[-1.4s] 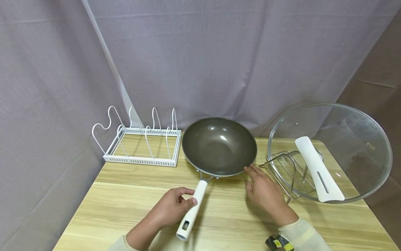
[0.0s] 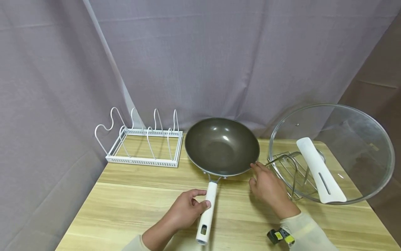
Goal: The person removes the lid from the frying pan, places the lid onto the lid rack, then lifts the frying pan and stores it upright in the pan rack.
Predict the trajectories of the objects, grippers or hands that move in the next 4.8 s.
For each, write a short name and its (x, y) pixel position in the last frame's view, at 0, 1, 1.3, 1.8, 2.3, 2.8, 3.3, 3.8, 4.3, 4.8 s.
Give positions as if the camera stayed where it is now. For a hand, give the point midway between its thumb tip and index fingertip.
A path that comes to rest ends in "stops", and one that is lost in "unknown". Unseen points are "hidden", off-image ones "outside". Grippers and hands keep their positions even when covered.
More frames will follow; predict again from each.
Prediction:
left hand: (216, 197) (224, 197) (225, 197) (226, 196) (227, 197) (224, 195) (211, 192) (206, 193) (207, 192) (209, 191)
right hand: (259, 170) (261, 166) (261, 166) (262, 165) (262, 165) (261, 168) (261, 174) (252, 187) (246, 196) (238, 200)

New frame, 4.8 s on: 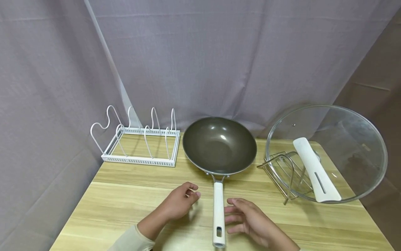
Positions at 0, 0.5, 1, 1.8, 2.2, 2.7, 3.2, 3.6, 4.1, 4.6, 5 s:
left hand: (207, 190) (207, 189) (210, 188) (219, 186) (222, 185) stops
right hand: (236, 200) (226, 207) (220, 208) (217, 208) (216, 207) (215, 203) (216, 201) (213, 199) (213, 201) (213, 200) (214, 205)

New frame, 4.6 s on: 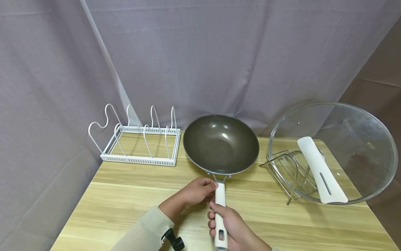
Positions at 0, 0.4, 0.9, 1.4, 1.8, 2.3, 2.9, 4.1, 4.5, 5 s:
right hand: (215, 202) (215, 206) (216, 209) (217, 210) (217, 210) (218, 209) (217, 207) stops

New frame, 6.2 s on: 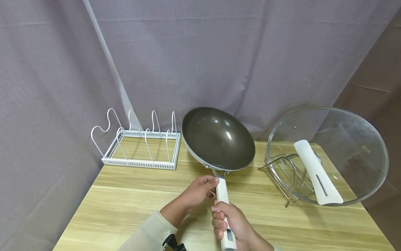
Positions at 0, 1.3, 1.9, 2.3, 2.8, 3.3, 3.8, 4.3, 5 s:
white frying pan with dark interior: (218, 142) (215, 140) (214, 139) (214, 139) (213, 137) (213, 137) (213, 136) (213, 134) (213, 133)

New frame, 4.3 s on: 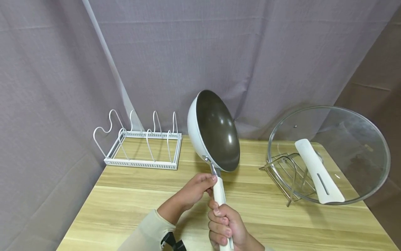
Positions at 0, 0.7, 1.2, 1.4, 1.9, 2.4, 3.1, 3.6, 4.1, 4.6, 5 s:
white frying pan with dark interior: (214, 134) (213, 132) (214, 132) (214, 132) (215, 131) (215, 130) (216, 131) (213, 125) (214, 128) (213, 127) (217, 129)
right hand: (223, 211) (225, 211) (227, 212) (227, 213) (228, 214) (229, 215) (227, 215) (221, 217) (217, 213) (213, 210) (213, 215)

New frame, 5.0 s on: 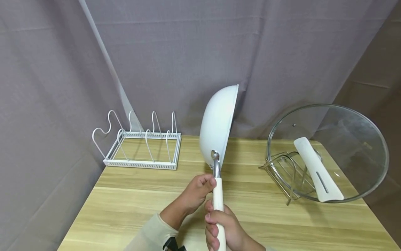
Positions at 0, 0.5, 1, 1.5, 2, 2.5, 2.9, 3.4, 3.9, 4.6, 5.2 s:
white frying pan with dark interior: (216, 129) (215, 132) (211, 129) (210, 126) (210, 125) (209, 125) (209, 124) (208, 123) (206, 122) (204, 121) (204, 120)
left hand: (223, 184) (222, 185) (223, 183) (222, 180) (220, 179) (219, 179) (219, 179) (218, 177) (217, 176) stops
right hand: (213, 214) (215, 213) (216, 211) (215, 210) (214, 209) (213, 207) (212, 207) (211, 205) (210, 204) stops

